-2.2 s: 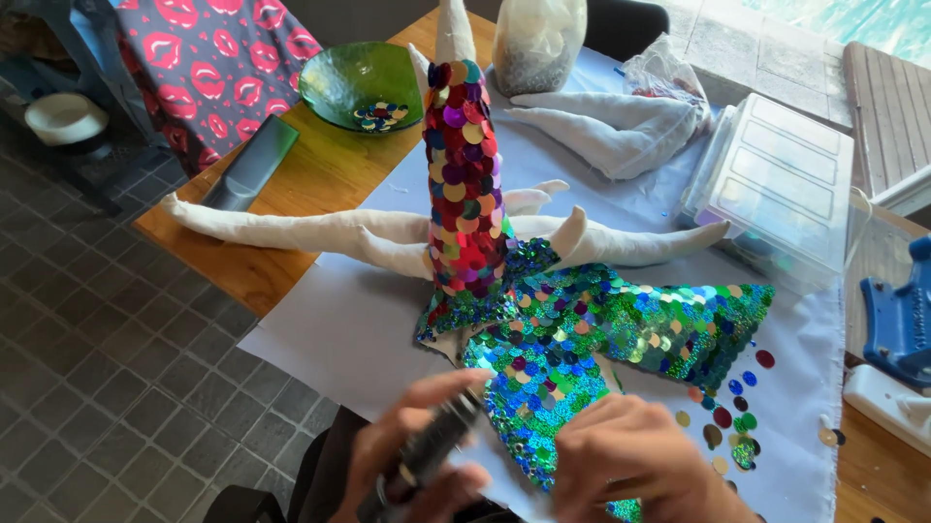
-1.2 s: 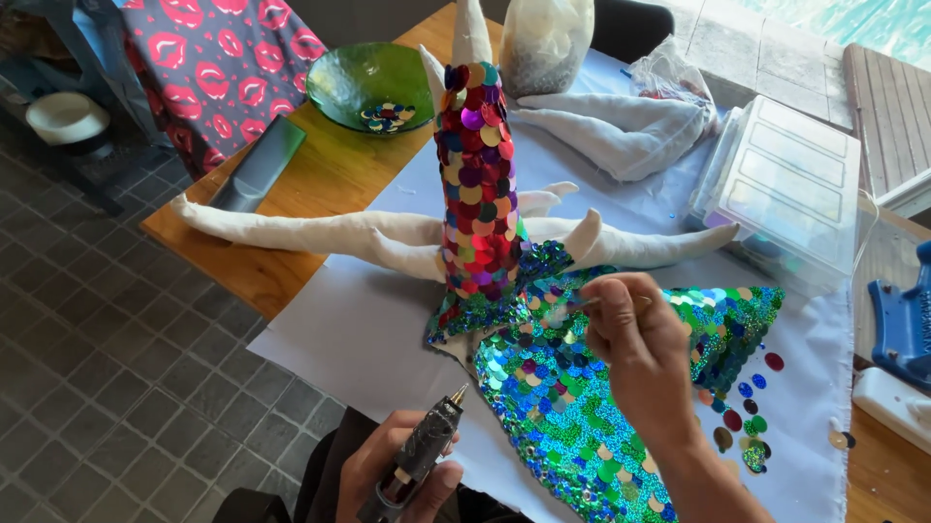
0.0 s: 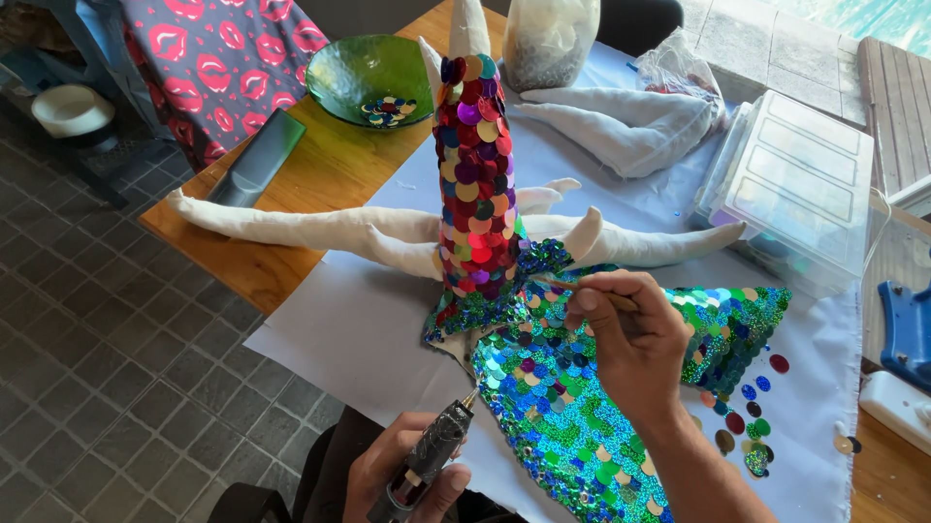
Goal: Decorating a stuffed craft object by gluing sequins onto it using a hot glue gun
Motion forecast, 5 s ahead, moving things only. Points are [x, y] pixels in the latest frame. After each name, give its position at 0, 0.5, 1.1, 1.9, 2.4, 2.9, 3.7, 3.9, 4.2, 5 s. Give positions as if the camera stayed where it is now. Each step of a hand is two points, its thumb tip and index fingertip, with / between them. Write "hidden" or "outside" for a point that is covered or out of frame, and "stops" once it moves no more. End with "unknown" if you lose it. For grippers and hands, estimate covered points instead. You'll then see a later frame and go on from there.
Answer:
wooden-handled sequin picker tool: [596, 295] [581, 294] [541, 284] [536, 285] [535, 282] [535, 281] [559, 287] [567, 289] [525, 293] [532, 303]
left hand: [469, 464]/[456, 454] [472, 464]/[458, 455] [475, 465]/[461, 457] [472, 465]/[458, 456] [470, 462]/[456, 454] [472, 462]/[459, 454] [470, 467]/[453, 468] [463, 472]/[450, 472] [455, 476]/[442, 476] [444, 475]/[429, 481]
right hand: [586, 296]/[584, 287] [570, 298]/[568, 284] [549, 305]/[548, 285] [540, 309]/[545, 290] [541, 304]/[547, 292] [546, 306]/[548, 281] [637, 289]/[655, 288] [582, 303]/[587, 296] [533, 303]/[537, 287] [543, 321]/[545, 303]

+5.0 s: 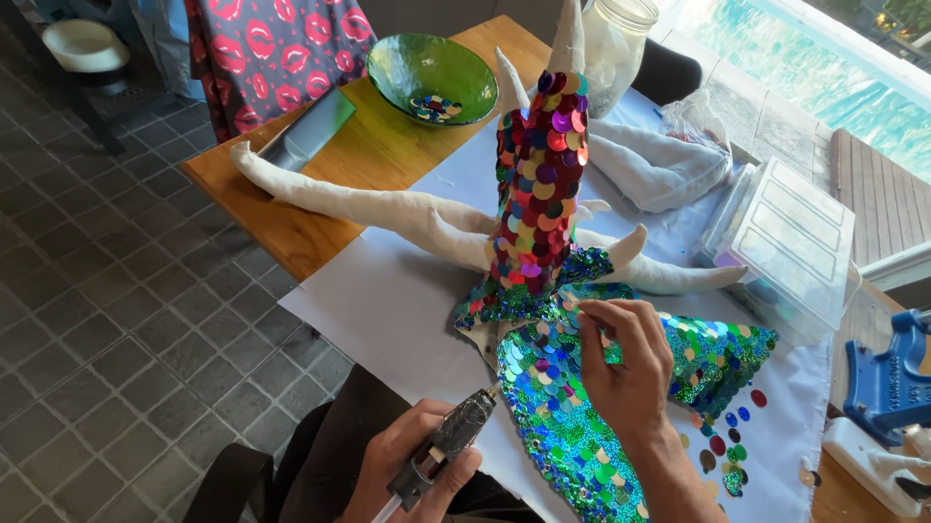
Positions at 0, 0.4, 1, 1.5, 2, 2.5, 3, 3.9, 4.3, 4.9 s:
black hot glue gun: [448, 440] [446, 438] [444, 427] [460, 444] [452, 447] [449, 447] [471, 440] [416, 418] [420, 435] [425, 435]
wooden-handled sequin picker tool: [573, 304] [573, 303] [587, 328] [578, 296] [573, 301] [597, 300] [809, 375] [818, 473] [766, 488] [768, 485]
left hand: [477, 449]/[459, 454] [474, 448]/[463, 443] [474, 437]/[471, 430] [491, 455]/[470, 457] [480, 461]/[471, 451] [480, 460]/[471, 451] [499, 461]/[498, 442] [415, 457]/[432, 432] [422, 481]/[445, 440] [423, 422]/[444, 432]
right hand: [581, 321]/[586, 305] [576, 316]/[580, 303] [585, 347]/[589, 332] [576, 317]/[580, 300] [575, 323]/[580, 302] [599, 327]/[604, 308] [806, 383]/[799, 377] [796, 455]/[771, 469] [752, 478]/[733, 478] [751, 478]/[736, 474]

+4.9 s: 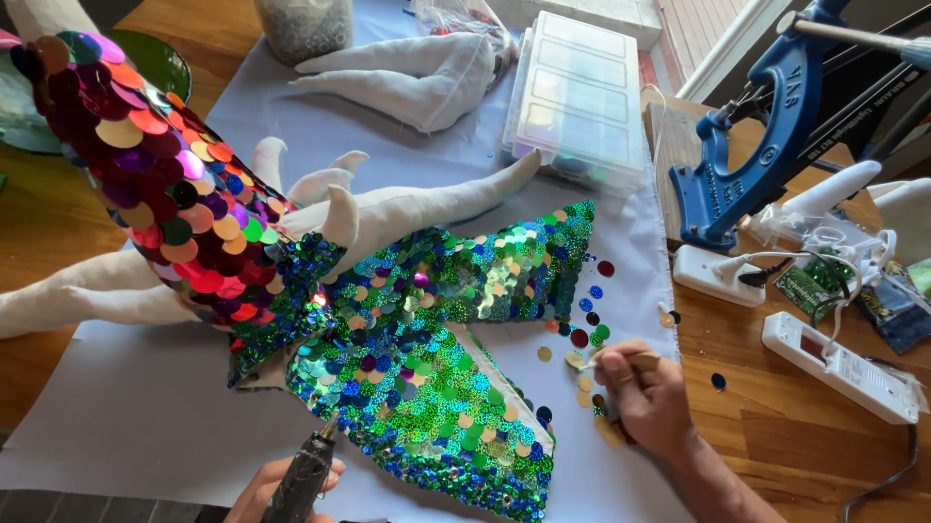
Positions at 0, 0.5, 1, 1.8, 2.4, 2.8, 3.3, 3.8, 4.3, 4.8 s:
black hot glue gun: [304, 484] [271, 472] [277, 470] [285, 380] [317, 327] [321, 321] [327, 323] [320, 332] [342, 326] [336, 323]
wooden-handled sequin picker tool: [623, 360] [620, 351] [615, 356] [648, 336] [658, 337] [658, 336] [666, 335] [521, 324] [399, 274] [397, 262]
left hand: [290, 477]/[331, 464] [304, 494]/[311, 463] [304, 491]/[311, 463] [326, 397]/[284, 377] [360, 350]/[297, 359] [365, 343]/[299, 352] [363, 353]/[297, 340] [357, 356]/[295, 350] [334, 360]/[307, 339] [330, 355]/[302, 354]
right hand: [606, 362]/[596, 362] [610, 350]/[600, 364] [597, 356]/[590, 364] [625, 328]/[614, 346] [632, 325]/[625, 344] [630, 323]/[624, 344] [647, 318]/[636, 339] [494, 328]/[479, 308] [381, 272]/[370, 266] [380, 264]/[368, 258]

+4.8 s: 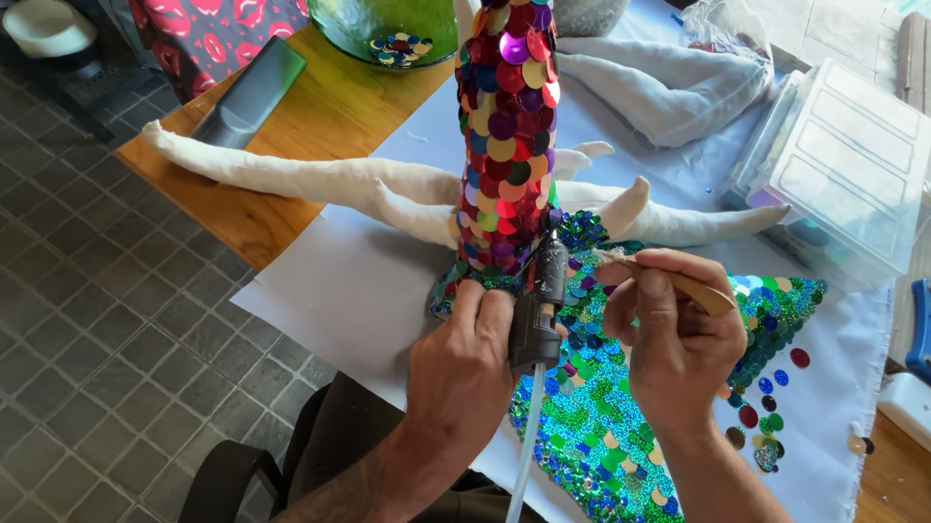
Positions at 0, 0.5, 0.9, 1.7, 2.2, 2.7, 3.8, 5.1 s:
black hot glue gun: [541, 301] [540, 303] [531, 309] [531, 315] [529, 335] [505, 394] [434, 447] [436, 435]
wooden-handled sequin picker tool: [672, 278] [647, 275] [628, 271] [613, 282] [642, 300] [765, 377] outside [845, 347]
left hand: [519, 326]/[504, 316] [524, 325]/[503, 318] [532, 342]/[507, 304] [527, 347]/[506, 307] [553, 366]/[505, 331] [535, 431]/[497, 402] [449, 473]/[440, 470] [451, 478]/[444, 467]
right hand: [653, 273]/[639, 261] [624, 272]/[617, 253] [608, 267]/[601, 247] [592, 275]/[589, 251] [626, 294]/[620, 277] [699, 439]/[703, 435] [911, 383]/[905, 364] [834, 336]/[812, 338]

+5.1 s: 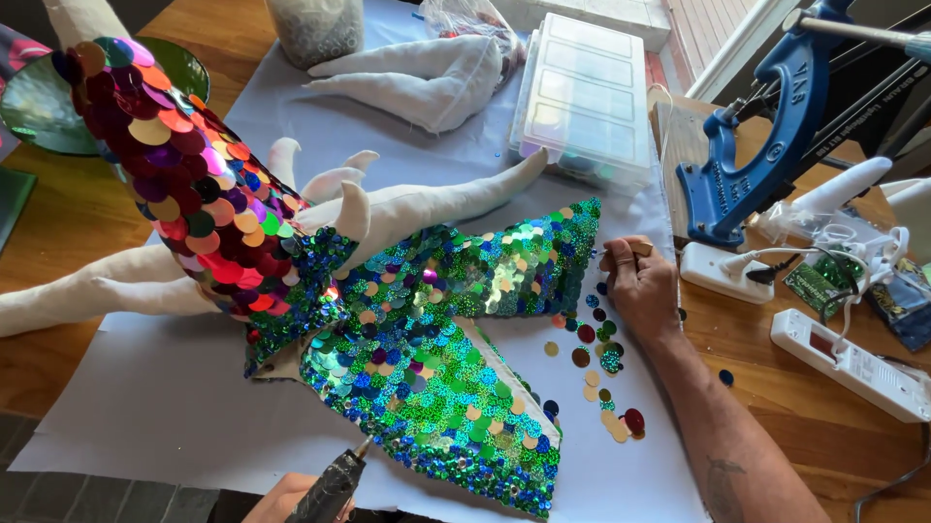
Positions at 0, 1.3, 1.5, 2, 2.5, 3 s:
black hot glue gun: [329, 491] [303, 358] [310, 345] [316, 342] [319, 342] [302, 362]
wooden-handled sequin picker tool: [628, 248] [650, 244] [650, 245] [652, 245] [639, 249] [389, 280]
left hand: outside/[349, 517] [340, 383]/[299, 367] [355, 369]/[303, 367] [358, 361]/[307, 366] [359, 363]/[309, 360] [341, 375]/[294, 372]
right hand: [616, 243]/[607, 250] [636, 232]/[623, 251] [637, 233]/[623, 251] [637, 233]/[623, 250] [658, 242]/[637, 255] [371, 284]/[353, 270]

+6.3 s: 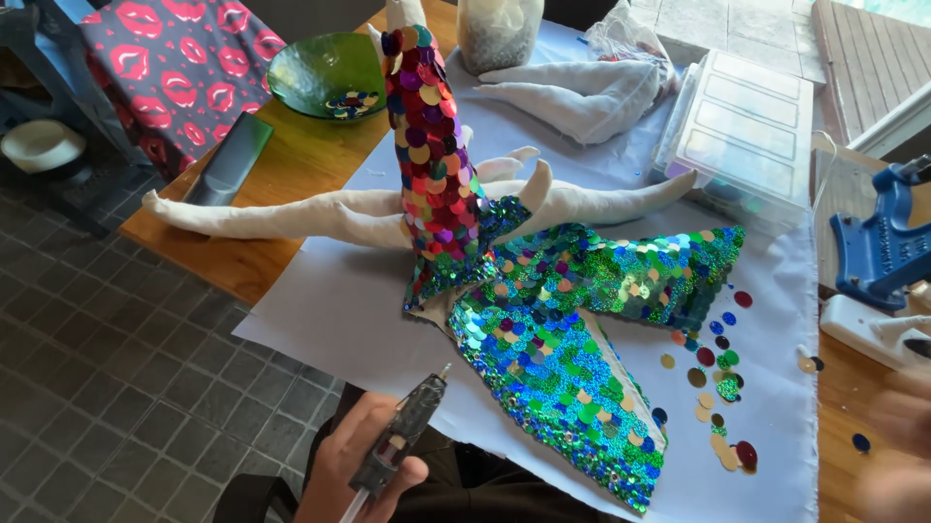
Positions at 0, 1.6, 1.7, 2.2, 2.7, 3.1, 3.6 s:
black hot glue gun: [402, 433] [387, 349] [348, 319] [364, 296] [337, 289] [310, 282] [310, 282]
sequined stuffed craft object with horns: [468, 247] [468, 247] [468, 247] [468, 247] [477, 234] [482, 227] [478, 226]
left hand: [419, 456]/[419, 422] [391, 406]/[372, 345] [358, 368]/[329, 317] [379, 332]/[334, 294] [391, 262]/[377, 244] [416, 221]/[406, 206] [409, 221]/[408, 231]

